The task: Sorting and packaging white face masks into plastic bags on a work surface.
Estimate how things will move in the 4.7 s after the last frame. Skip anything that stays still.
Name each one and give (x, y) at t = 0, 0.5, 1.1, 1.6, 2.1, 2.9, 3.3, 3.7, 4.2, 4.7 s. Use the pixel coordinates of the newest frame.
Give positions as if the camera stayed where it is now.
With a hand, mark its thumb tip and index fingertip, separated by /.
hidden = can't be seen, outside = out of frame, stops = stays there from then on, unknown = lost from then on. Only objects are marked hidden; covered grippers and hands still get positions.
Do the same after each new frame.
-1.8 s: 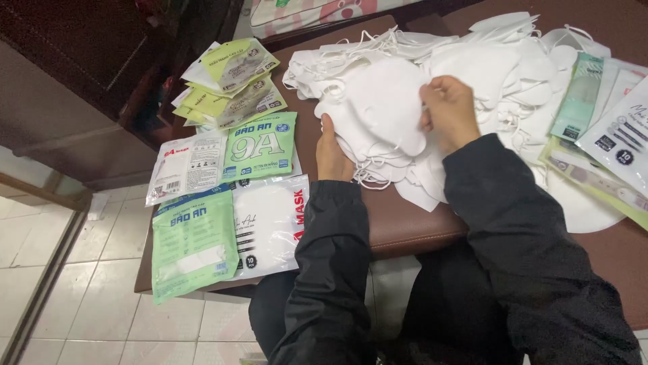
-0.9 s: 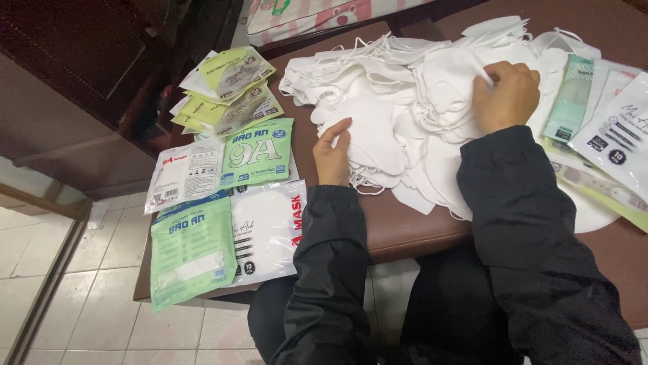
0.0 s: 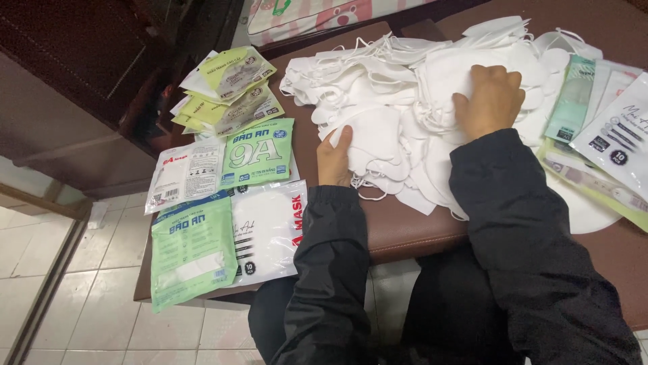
white face mask: (452, 77) (452, 69) (371, 136) hidden hidden hidden hidden hidden hidden hidden
white face mask: hidden hidden (460, 77) (451, 80) (402, 90) hidden hidden hidden hidden hidden
white face mask: hidden hidden hidden hidden hidden (454, 80) (446, 84) (433, 84) (383, 128) (382, 128)
right hand: (459, 94)/(475, 80) (480, 71)/(476, 65) (390, 121)/(381, 115) (469, 97)/(472, 80) (425, 98)/(418, 84) (457, 96)/(495, 57) (474, 79)/(482, 67) (461, 64)/(462, 43) (411, 96)/(409, 87) (410, 97)/(409, 91)

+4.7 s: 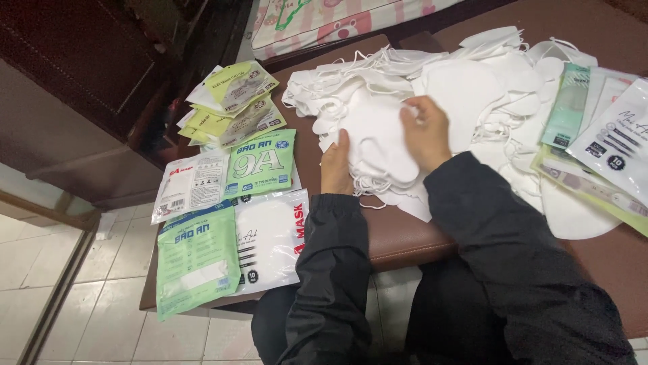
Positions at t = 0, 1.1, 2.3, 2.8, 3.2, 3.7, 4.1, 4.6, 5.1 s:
stack of white face masks: (369, 159) (356, 140) (369, 155) (369, 158) (376, 149) stops
left hand: (344, 131)/(351, 132) (333, 137)/(330, 130) (343, 136)/(350, 132) (348, 139)/(349, 128) (354, 142)/(335, 118) (352, 142)/(355, 132) stops

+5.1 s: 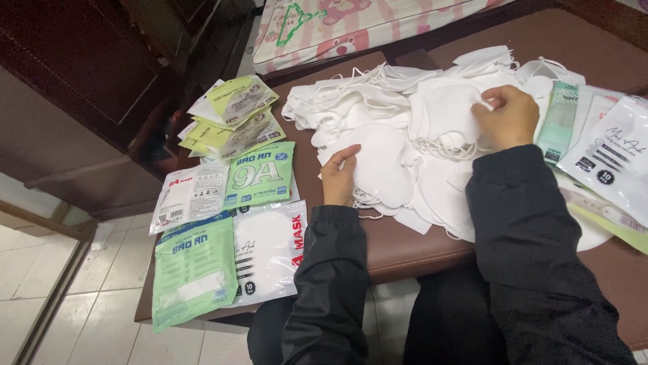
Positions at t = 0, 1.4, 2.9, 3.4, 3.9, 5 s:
stack of white face masks: (375, 162) (370, 164) (364, 152) (368, 160) (368, 159) (378, 163)
left hand: (353, 157)/(359, 148) (357, 152)/(349, 147) (356, 147)/(337, 140) (362, 152)/(316, 134) (354, 153)/(310, 132) (361, 156)/(348, 128)
right hand: (478, 106)/(482, 98) (472, 101)/(480, 94) (429, 107)/(439, 96) (408, 124)/(414, 111) (473, 117)/(488, 99) (455, 117)/(469, 97)

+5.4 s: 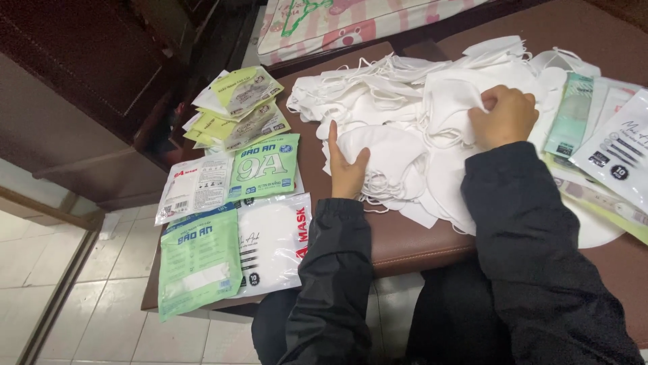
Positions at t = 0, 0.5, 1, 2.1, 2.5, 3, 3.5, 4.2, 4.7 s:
white face mask: (454, 105) (389, 140) hidden hidden hidden hidden hidden hidden hidden
white face mask: hidden (457, 96) (457, 96) (396, 124) hidden hidden hidden hidden hidden
white face mask: hidden hidden hidden hidden (442, 101) (442, 101) (439, 108) (383, 149) hidden
left hand: (364, 150)/(332, 121) (360, 148)/(329, 125) (364, 148)/(336, 118) (346, 133)/(363, 135) (367, 146)/(359, 138) (365, 151)/(360, 127) (364, 151)/(370, 137) (361, 138)/(363, 140) (362, 142)/(361, 141)
right hand: (477, 109)/(481, 101) (397, 130)/(406, 119) (453, 110)/(461, 94) (411, 111)/(417, 105) (451, 110)/(462, 92) (465, 101)/(487, 81) (462, 113)/(471, 100) (400, 131)/(401, 128) (454, 118)/(468, 103)

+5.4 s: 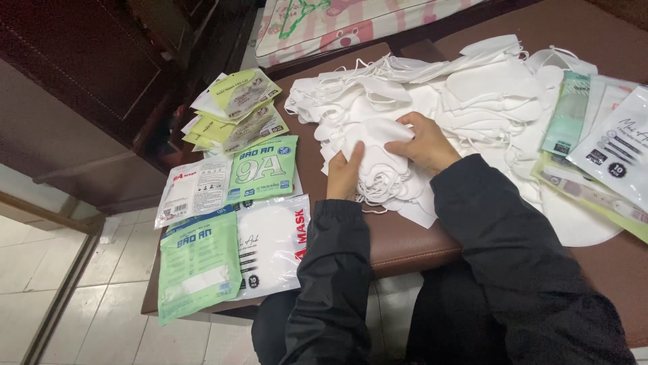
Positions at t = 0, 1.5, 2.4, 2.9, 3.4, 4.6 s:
stack of white face masks: (377, 164) (340, 140) (351, 149) (334, 141) (357, 148) (386, 123)
white face mask: hidden (393, 156) (359, 138) hidden hidden hidden
white face mask: hidden hidden hidden (405, 141) (375, 143) hidden
left hand: (356, 136)/(358, 141) (313, 144)/(324, 135) (344, 142)/(331, 134) (318, 138)/(312, 139) (348, 139)/(311, 125) (377, 114)/(380, 102)
right hand: (387, 142)/(398, 125) (399, 147)/(401, 132) (403, 131)/(404, 121) (421, 117)/(424, 115) (403, 122)/(409, 116) (379, 115)/(395, 112)

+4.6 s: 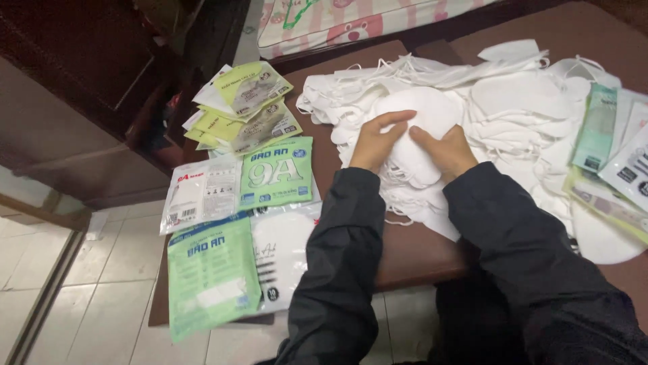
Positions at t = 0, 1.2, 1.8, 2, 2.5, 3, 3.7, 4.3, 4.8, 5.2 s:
stack of white face masks: (415, 132) (373, 158) (365, 153) (362, 153) (365, 154) (378, 166) (354, 160) (353, 170) (340, 171) (338, 176)
white face mask: hidden hidden hidden hidden hidden hidden (402, 154) (359, 164) hidden hidden
white face mask: hidden hidden hidden hidden hidden hidden hidden hidden (392, 162) (395, 143)
left hand: (407, 122)/(410, 110) (358, 154)/(357, 145) (346, 149)/(343, 138) (345, 151)/(341, 141) (348, 157)/(343, 148) (347, 149)/(358, 147) (339, 156)/(328, 155) (353, 164)/(338, 159) (332, 170)/(334, 161) (327, 170)/(329, 164)
right hand: (409, 123)/(422, 119) (406, 161)/(411, 158) (407, 153)/(415, 145) (433, 139)/(433, 135) (407, 154)/(412, 140) (430, 133)/(433, 118) (412, 153)/(421, 140) (380, 156)/(387, 151) (405, 161)/(411, 151) (422, 145)/(425, 130)

